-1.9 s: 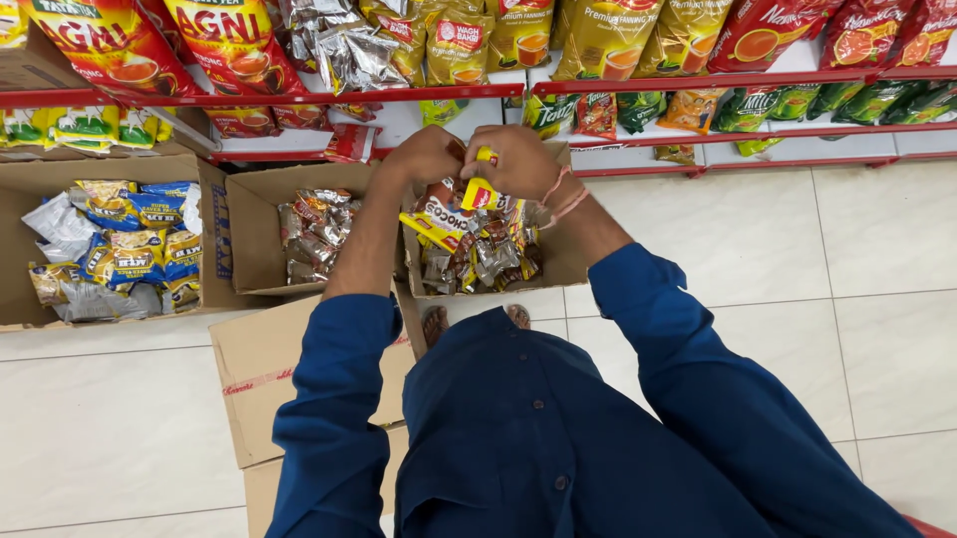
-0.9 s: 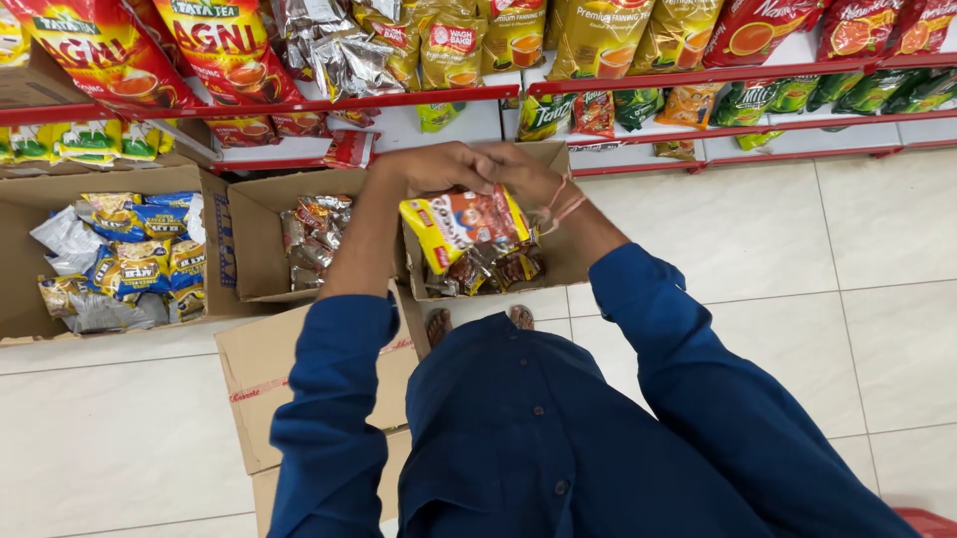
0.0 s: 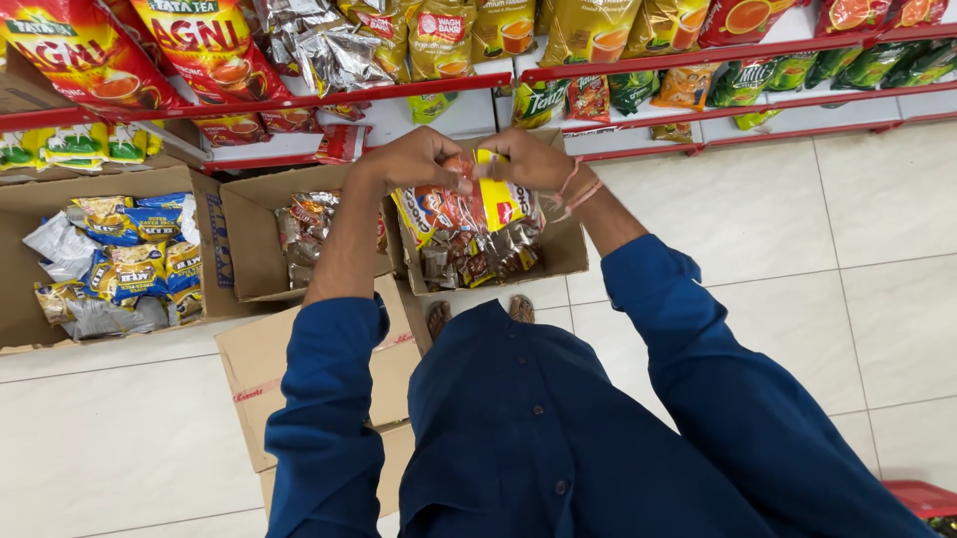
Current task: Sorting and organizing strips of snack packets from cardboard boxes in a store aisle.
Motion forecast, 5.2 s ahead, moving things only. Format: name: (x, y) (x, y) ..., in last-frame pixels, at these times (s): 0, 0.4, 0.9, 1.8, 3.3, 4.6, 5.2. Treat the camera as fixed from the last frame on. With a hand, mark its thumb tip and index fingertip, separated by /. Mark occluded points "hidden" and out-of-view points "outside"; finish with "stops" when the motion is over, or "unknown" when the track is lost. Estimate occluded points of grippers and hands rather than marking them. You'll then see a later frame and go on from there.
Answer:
strip of yellow Chocos packets: (496, 202) (499, 195) (507, 174) (469, 201) (494, 199) (494, 210) (512, 189)
yellow Chocos packet: (437, 208) (430, 200) (420, 179) hidden hidden hidden hidden
yellow Chocos packet: hidden hidden hidden hidden (428, 205) (419, 219) (396, 205)
left hand: (467, 186)/(473, 176) (463, 185)/(462, 171) (438, 156)/(436, 143) (469, 137)/(479, 155) (469, 179)/(458, 176) (462, 212)/(449, 200) (430, 191)/(437, 173)
right hand: (473, 165)/(479, 170) (473, 183)/(468, 174) (486, 156)/(494, 151) (448, 184)/(447, 180) (475, 163)/(477, 163) (468, 208)/(467, 197) (493, 175)/(497, 173)

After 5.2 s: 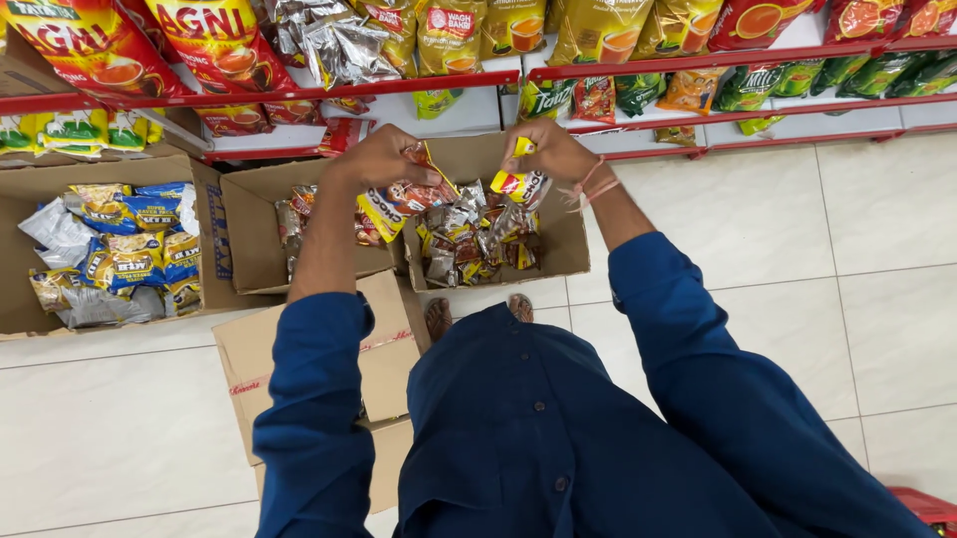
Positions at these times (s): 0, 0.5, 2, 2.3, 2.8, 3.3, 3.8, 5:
strip of yellow Chocos packets: (520, 184) (488, 201) (502, 207) (503, 209) (528, 201) (486, 195) (470, 212) (515, 212)
yellow Chocos packet: hidden hidden (452, 212) (449, 219) (410, 209) hidden hidden hidden
left hand: (438, 183)/(445, 165) (467, 160)/(463, 159) (483, 173)/(478, 182) (481, 196)/(477, 192) (436, 192)/(431, 185) (465, 142)/(456, 163) (481, 183)/(495, 174) (488, 204)/(489, 197)
right hand: (501, 169)/(506, 167) (472, 178)/(470, 175) (485, 173)/(491, 176) (486, 167)/(492, 173) (503, 183)/(503, 183) (465, 169)/(464, 166) (455, 198)/(452, 169) (493, 175)/(493, 185)

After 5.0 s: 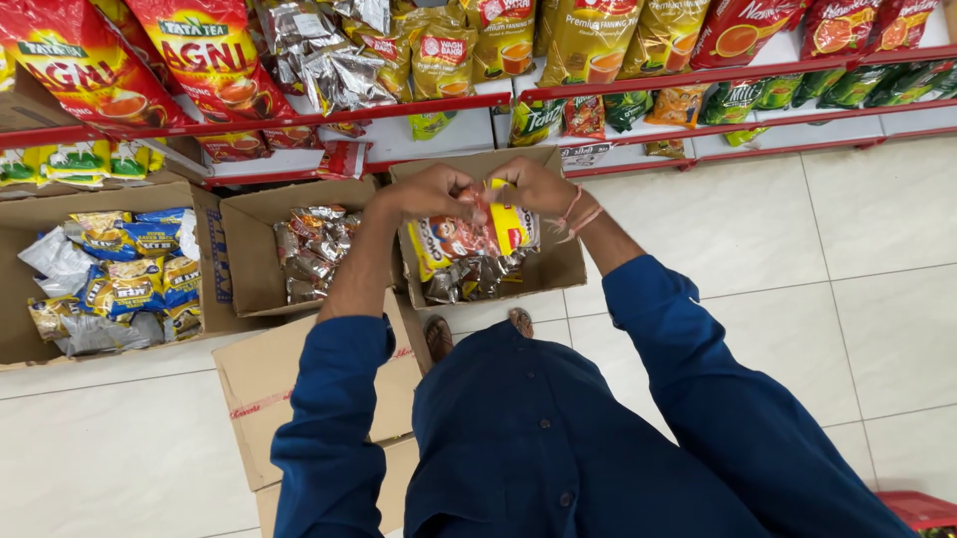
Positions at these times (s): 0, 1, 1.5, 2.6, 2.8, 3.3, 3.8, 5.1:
strip of yellow Chocos packets: (505, 227) (493, 212) (474, 236) (514, 227) (517, 231) (525, 208) (493, 230) (498, 220)
yellow Chocos packet: hidden hidden hidden (446, 231) (439, 233) (426, 224) hidden hidden
left hand: (480, 220)/(480, 213) (464, 169)/(465, 177) (494, 198)/(500, 191) (485, 214)/(489, 212) (480, 225)/(471, 222) (453, 202)/(453, 197) (470, 160)/(474, 188) (473, 191)/(472, 203)
right hand: (483, 193)/(483, 202) (472, 194)/(470, 190) (455, 223)/(451, 216) (495, 198)/(493, 197) (491, 221)/(494, 219) (504, 190)/(504, 189) (470, 206)/(465, 202) (491, 179)/(485, 198)

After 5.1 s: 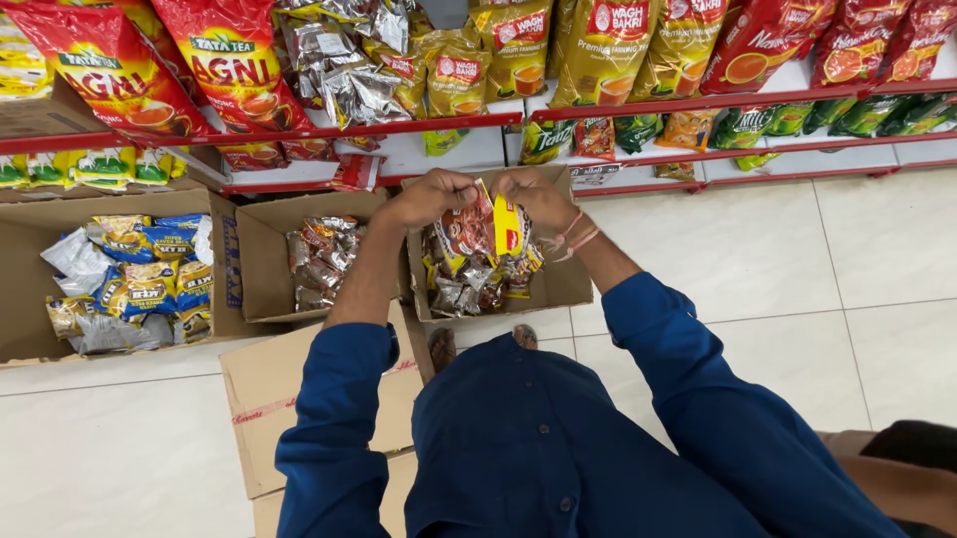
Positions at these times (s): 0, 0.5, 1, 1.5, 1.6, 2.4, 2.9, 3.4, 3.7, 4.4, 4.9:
strip of yellow Chocos packets: (502, 229) (512, 253) (503, 234) (502, 226) (499, 226) (490, 247) (506, 240) (518, 254) (518, 252) (522, 241) (514, 238)
yellow Chocos packet: (462, 232) (441, 253) (435, 243) (453, 223) hidden hidden hidden hidden hidden hidden hidden
yellow Chocos packet: hidden hidden hidden hidden hidden hidden (447, 246) (442, 258) (439, 254) (427, 246) (450, 231)
left hand: (480, 200)/(478, 211) (478, 251)/(468, 246) (464, 231)/(460, 222) (462, 194)/(460, 198) (470, 197)/(469, 198) (488, 228)/(497, 228) (478, 214)/(480, 220) (477, 256)/(475, 246) (475, 245)/(478, 236) (453, 229)/(456, 217) (473, 205)/(470, 203)
right hand: (497, 188)/(491, 207) (489, 247)/(480, 239) (480, 223)/(485, 220) (477, 205)/(480, 202) (469, 198)/(471, 195) (476, 203)/(457, 183) (485, 201)/(495, 213) (487, 250)/(494, 238) (486, 242)/(489, 243) (503, 225)/(502, 226) (487, 217)/(485, 217)

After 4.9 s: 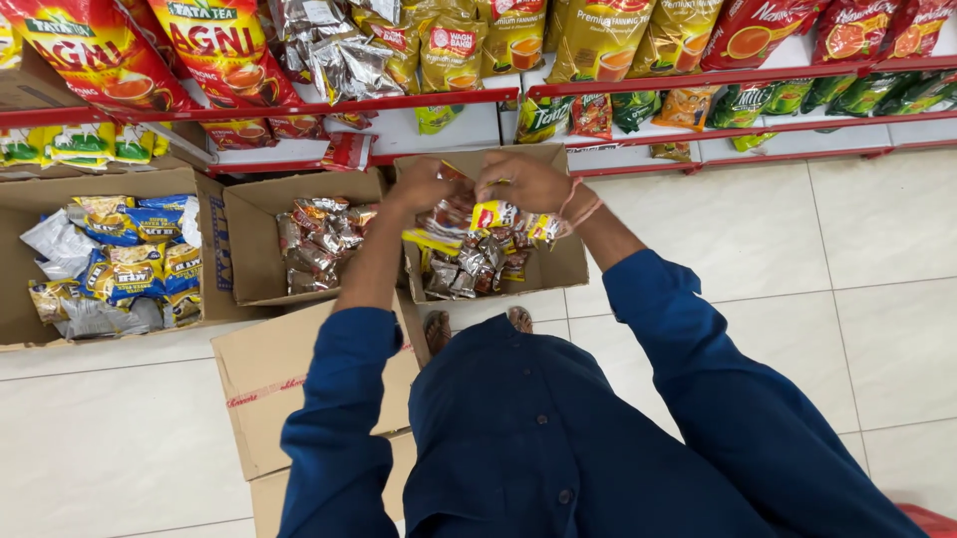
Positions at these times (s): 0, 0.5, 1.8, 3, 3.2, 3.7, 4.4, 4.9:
strip of yellow Chocos packets: (508, 220) (474, 239) (497, 216) (510, 229) (508, 229) (516, 209) (460, 233) (500, 235)
yellow Chocos packet: hidden hidden (451, 223) (435, 232) (430, 238) (417, 219) hidden hidden
left hand: (466, 186)/(463, 184) (472, 188)/(477, 192) (472, 188)/(475, 197) (467, 211)/(464, 203) (469, 235)/(450, 222) (443, 200)/(442, 194) (473, 179)/(480, 200) (461, 227)/(481, 210)
right hand: (481, 199)/(479, 199) (462, 221)/(458, 224) (480, 180)/(485, 185) (477, 221)/(481, 211) (475, 226)/(470, 209) (493, 193)/(494, 189) (454, 220)/(449, 215) (478, 208)/(455, 178)

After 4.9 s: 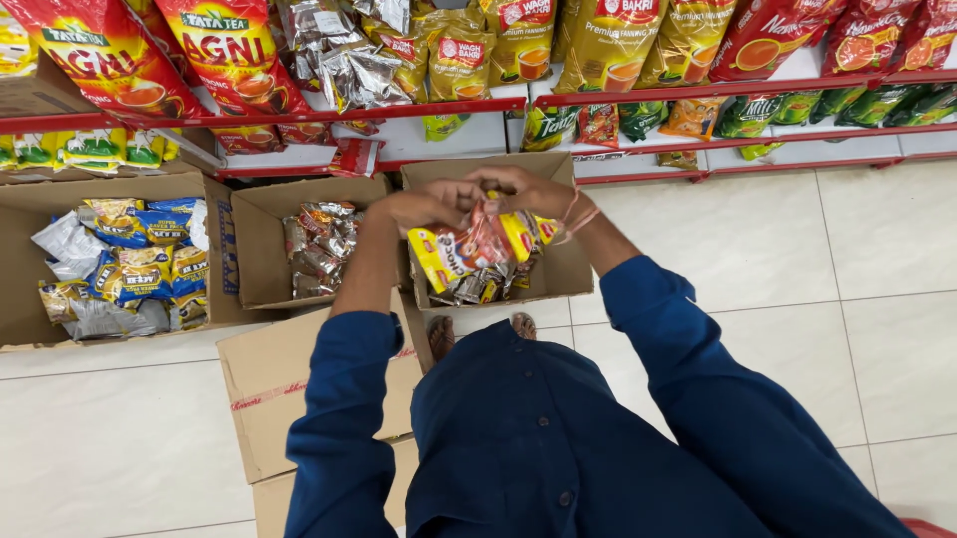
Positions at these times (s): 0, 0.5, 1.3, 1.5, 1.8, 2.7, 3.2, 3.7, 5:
strip of yellow Chocos packets: (505, 236) (507, 241) (518, 249) (518, 233) (525, 230) (479, 229) (500, 233) (506, 231) (535, 222)
yellow Chocos packet: (453, 250) (443, 252) (439, 256) (431, 243) (432, 234) hidden hidden hidden hidden
yellow Chocos packet: hidden hidden hidden hidden hidden hidden (446, 250) (448, 238) (417, 222)
left hand: (467, 228)/(487, 211) (479, 225)/(473, 224) (473, 252)/(460, 240) (462, 227)/(459, 225) (463, 213)/(458, 208) (467, 192)/(484, 192) (450, 232)/(473, 222) (484, 205)/(479, 209) (444, 204)/(442, 197)
right hand: (484, 209)/(462, 178) (480, 216)/(477, 220) (481, 239)/(498, 232) (491, 220)/(493, 221) (491, 207)/(490, 206) (459, 217)/(454, 161) (482, 223)/(495, 208) (486, 199)/(488, 204) (502, 202)/(503, 201)

